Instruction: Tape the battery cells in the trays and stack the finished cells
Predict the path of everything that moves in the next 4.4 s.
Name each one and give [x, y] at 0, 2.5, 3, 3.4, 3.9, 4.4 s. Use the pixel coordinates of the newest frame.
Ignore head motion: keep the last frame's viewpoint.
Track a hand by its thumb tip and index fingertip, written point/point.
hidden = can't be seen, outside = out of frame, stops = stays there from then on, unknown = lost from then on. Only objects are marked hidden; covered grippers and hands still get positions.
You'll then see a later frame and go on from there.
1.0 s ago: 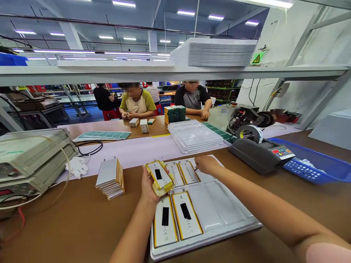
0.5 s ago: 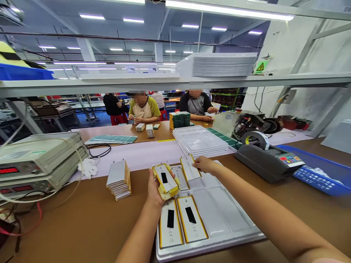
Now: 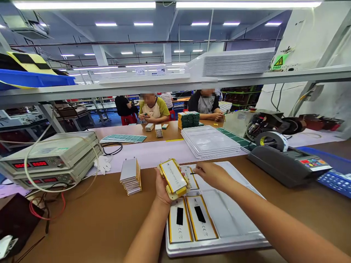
yellow plastic cell jig: [174, 184] [159, 161] [174, 186] [171, 184] [169, 185] [170, 188]
battery cell with black tape: [200, 216] [217, 191] [176, 178] [170, 175] [169, 177] hidden
silver battery cell with yellow edges: [189, 178] [189, 178] [189, 178] [189, 178] [187, 176] [169, 179]
thin black pick tool with yellow handle: [194, 172] hidden hidden [198, 174] [189, 173] [179, 171]
left hand: [158, 169]/[176, 165] [161, 156]/[157, 153] [165, 169]/[178, 168] [157, 169]/[170, 165] [156, 170]/[170, 167] [154, 172]/[170, 167]
right hand: [195, 172]/[198, 177] [221, 184]/[223, 189] [179, 171]/[181, 174] [200, 172]/[201, 173] [189, 172]/[191, 175] [176, 174]/[180, 174]

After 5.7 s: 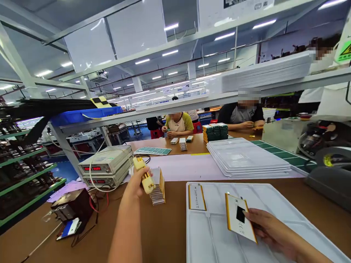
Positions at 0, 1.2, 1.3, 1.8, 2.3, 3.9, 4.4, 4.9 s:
yellow plastic cell jig: [144, 175] [194, 202] [194, 203] [183, 203] [181, 203] [159, 162] hidden hidden
battery cell with black tape: [240, 216] [222, 201] [210, 194] [183, 197] [181, 198] hidden hidden hidden
thin black pick tool with yellow handle: hidden hidden hidden [208, 191] hidden [253, 215] stops
left hand: [151, 167]/[149, 164] [184, 188]/[196, 187] [187, 189]/[199, 188] [173, 185]/[185, 186] [171, 185]/[184, 188] [164, 166]/[157, 161] unknown
right hand: [242, 211]/[245, 219] [222, 196]/[224, 200] [212, 191]/[212, 195] [210, 187]/[212, 186] [199, 189]/[201, 191] [252, 209]/[256, 217] [254, 211]/[259, 220] [257, 210]/[260, 218]

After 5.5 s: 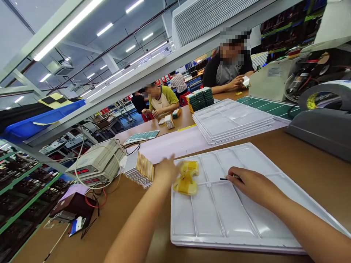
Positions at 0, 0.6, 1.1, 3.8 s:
stack of silver battery cells: [139, 169] [143, 173] hidden [187, 122]
thin black pick tool with yellow handle: [227, 178] [227, 180] [226, 182] [249, 173]
left hand: [180, 158]/[171, 154] [142, 150]/[134, 146] unknown
right hand: [228, 175]/[232, 181] [227, 177]/[231, 183] [227, 179]/[232, 184] [258, 175]/[252, 175]

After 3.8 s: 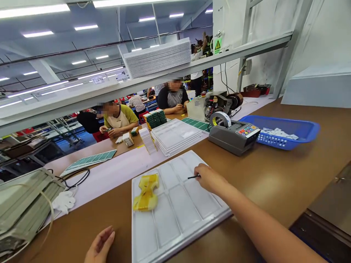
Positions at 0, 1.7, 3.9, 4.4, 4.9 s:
white plastic compartment tray: [174, 199] [173, 203] hidden hidden [196, 134]
thin black pick tool with yellow handle: [194, 177] [210, 169] hidden hidden [230, 138]
right hand: [199, 177]/[196, 178] [213, 174]/[212, 172] unknown

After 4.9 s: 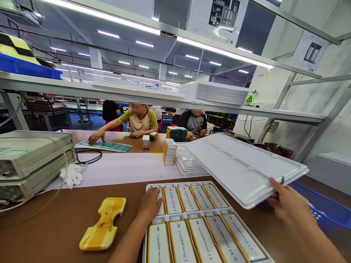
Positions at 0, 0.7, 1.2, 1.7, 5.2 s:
white plastic compartment tray: [244, 162] [197, 151] [196, 150] [197, 146] [197, 146]
thin black pick tool with yellow handle: [282, 181] [206, 154] [205, 152] hidden hidden
bundle of green sticker sheets: [220, 154] [220, 154] [220, 154] [220, 154] [220, 135]
left hand: [160, 197]/[161, 191] [162, 193]/[161, 188] [162, 191]/[160, 186] [162, 191]/[161, 185] [225, 119]/[222, 121]
right hand: [266, 177]/[274, 185] [204, 157]/[203, 159] [206, 155]/[205, 156] [227, 178]/[227, 179] unknown

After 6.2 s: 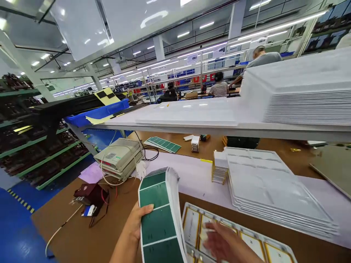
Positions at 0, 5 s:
left hand: [154, 207]/[154, 198] [157, 177]/[156, 170]

